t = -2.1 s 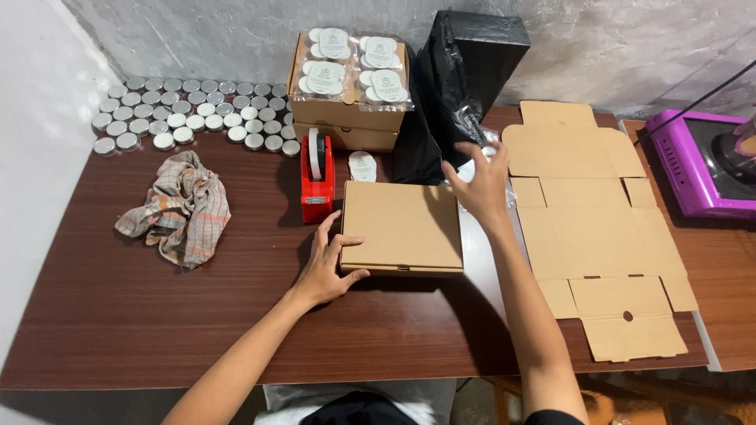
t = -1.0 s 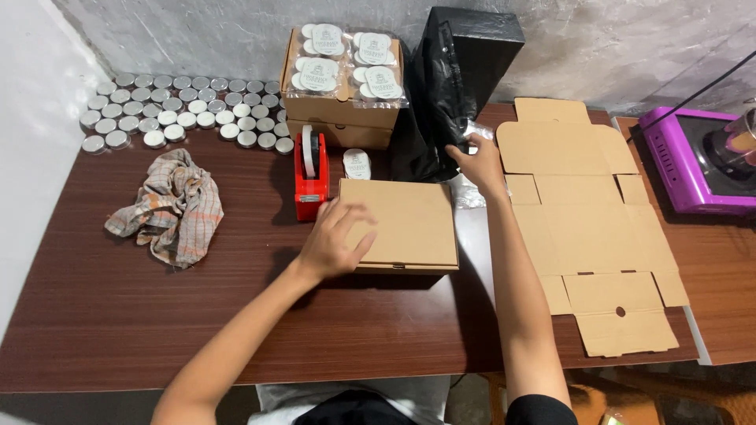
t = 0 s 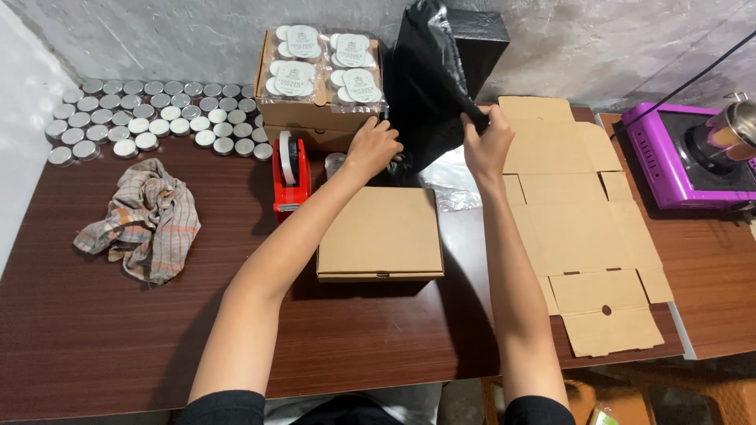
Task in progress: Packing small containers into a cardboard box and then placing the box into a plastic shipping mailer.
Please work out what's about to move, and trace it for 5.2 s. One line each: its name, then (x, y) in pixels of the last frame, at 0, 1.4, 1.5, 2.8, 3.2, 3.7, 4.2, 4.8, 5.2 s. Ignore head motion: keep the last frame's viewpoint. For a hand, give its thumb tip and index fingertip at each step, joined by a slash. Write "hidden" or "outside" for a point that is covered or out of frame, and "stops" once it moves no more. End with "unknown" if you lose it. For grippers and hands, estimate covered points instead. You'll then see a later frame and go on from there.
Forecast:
closed brown cardboard box: (380, 234) (380, 234) (380, 234) (380, 234) (380, 234) (380, 234) (380, 234) (385, 235) (455, 231)
black plastic shipping mailer: (428, 85) (460, 77) (465, 71) (342, 214) (261, 286) (247, 308) (227, 308) (240, 306) (247, 307)
left hand: (402, 158)/(396, 149) (416, 157)/(405, 139) (422, 159)/(415, 135) (219, 192)/(220, 173) (181, 218)/(165, 200) (257, 279)/(240, 241) (327, 310)/(313, 256) (342, 310)/(326, 253) (333, 295)/(321, 249)
right hand: (467, 113)/(472, 112) (536, 55)/(542, 71) (542, 55)/(551, 70) (456, 243)/(448, 208) (382, 306)/(371, 245) (361, 321)/(369, 302) (432, 238)/(447, 222) (427, 249)/(441, 233) (503, 260)/(523, 242)

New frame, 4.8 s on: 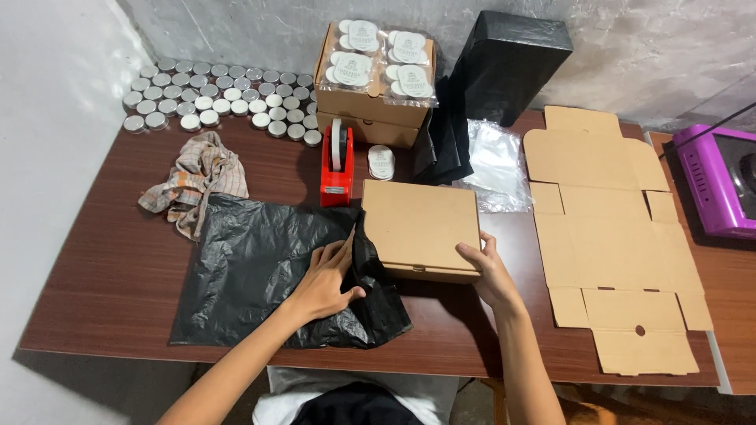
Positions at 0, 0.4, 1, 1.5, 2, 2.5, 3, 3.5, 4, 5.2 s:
closed brown cardboard box: (421, 228) (490, 232) (468, 251) (471, 254) (461, 273) (455, 276) (447, 255) (436, 255) (436, 257) (444, 266)
black plastic shipping mailer: (283, 274) (287, 277) (291, 283) (294, 279) (292, 280) (296, 290) (283, 284) (290, 318) (296, 320) (297, 318)
left hand: (376, 291)/(364, 237) (366, 278)/(360, 233) (357, 288)/(367, 274) (379, 284)/(375, 279) (369, 270)/(374, 261) (378, 271)/(377, 267) (384, 300)/(382, 292) (391, 287)/(389, 282) (351, 229)/(351, 208) (357, 213)/(357, 216)
right hand: (462, 245)/(476, 233) (539, 264)/(559, 250) (532, 281)/(533, 262) (536, 284)/(534, 266) (527, 287)/(526, 263) (521, 283)/(515, 262) (506, 273)/(500, 249) (495, 270)/(490, 243) (496, 273)/(492, 248) (504, 275)/(496, 243)

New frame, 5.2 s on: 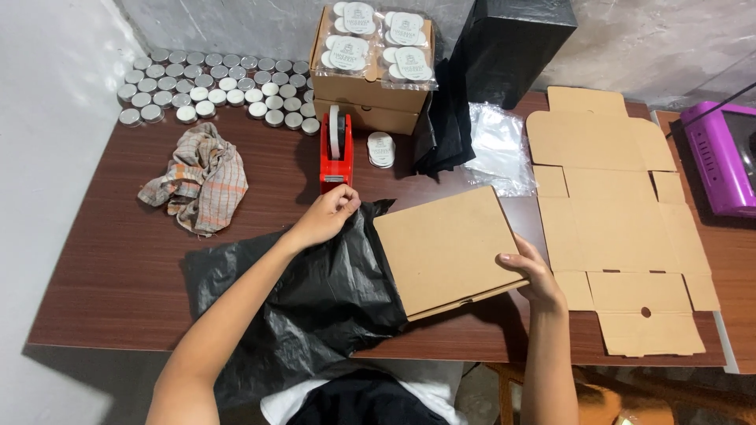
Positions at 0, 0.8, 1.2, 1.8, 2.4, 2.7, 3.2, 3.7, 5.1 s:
closed brown cardboard box: (446, 251) (451, 252) (451, 253) (454, 243) (445, 173) (449, 174) (441, 192) (425, 225) (425, 229)
black plastic shipping mailer: (300, 307) (312, 314) (310, 314) (326, 301) (369, 278) (377, 275) (414, 239) (416, 260) (429, 264)
left hand: (357, 200)/(358, 203) (385, 234)/(381, 188) (390, 236)/(391, 176) (397, 240)/(397, 186) (388, 200)/(362, 131) (397, 201)/(369, 146) (395, 193)/(354, 134) (387, 267)/(356, 176) (388, 271)/(345, 188)
right hand: (508, 259)/(499, 227) (505, 261)/(495, 227) (491, 267)/(482, 222) (486, 263)/(479, 206) (505, 240)/(535, 187) (432, 250)/(462, 215) (445, 233)/(482, 182) (437, 277)/(459, 232) (450, 261)/(461, 236)

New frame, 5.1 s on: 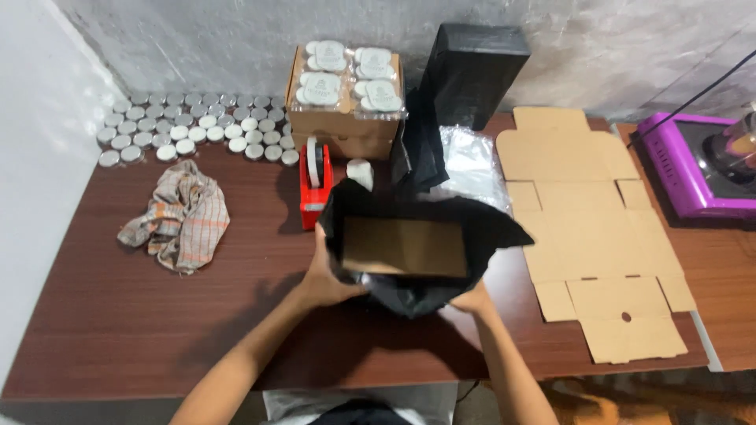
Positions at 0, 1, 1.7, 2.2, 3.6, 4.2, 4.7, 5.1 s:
black plastic shipping mailer: (410, 281) (404, 248) (400, 267) (392, 258) (385, 289) (388, 278) (392, 268) (393, 267)
left hand: (369, 291)/(323, 212) (340, 213)/(329, 212) (306, 272)/(317, 279) (325, 284)/(287, 223) (327, 256)/(316, 246) (312, 194)/(301, 193) (317, 193)/(317, 199) (324, 207)/(321, 207)
right hand: (431, 277)/(440, 252) (465, 222)/(476, 219) (510, 271)/(481, 251) (467, 295)/(489, 248) (431, 258)/(458, 226) (405, 279)/(403, 252) (415, 266)/(407, 244) (415, 264)/(407, 243)

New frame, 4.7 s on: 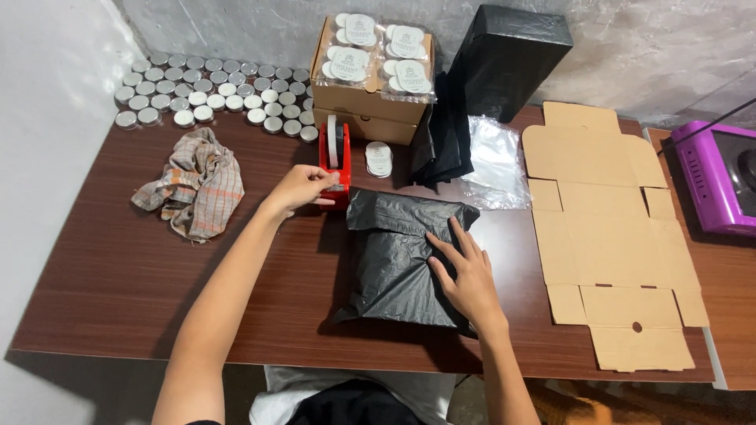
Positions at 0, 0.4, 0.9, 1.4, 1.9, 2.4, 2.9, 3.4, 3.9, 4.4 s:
strip of clear tape: (334, 175) (338, 183) (337, 192) (338, 196) (361, 206) (412, 227) stops
left hand: (337, 176)/(336, 182) (344, 191)/(340, 190) (343, 206)/(338, 196) (335, 206)/(339, 192) (362, 225)/(357, 184) (417, 246)/(408, 206) (411, 245)/(403, 211) (400, 258)/(403, 232) (387, 244)/(374, 210) (378, 254)/(369, 248)
right hand: (431, 260)/(426, 237) (432, 259)/(426, 236) (431, 260)/(425, 238) (432, 260)/(425, 239) (432, 260)/(425, 241) (433, 262)/(427, 229) (435, 266)/(420, 235) (436, 266)/(418, 240) (470, 251)/(492, 233) (452, 274)/(448, 257)

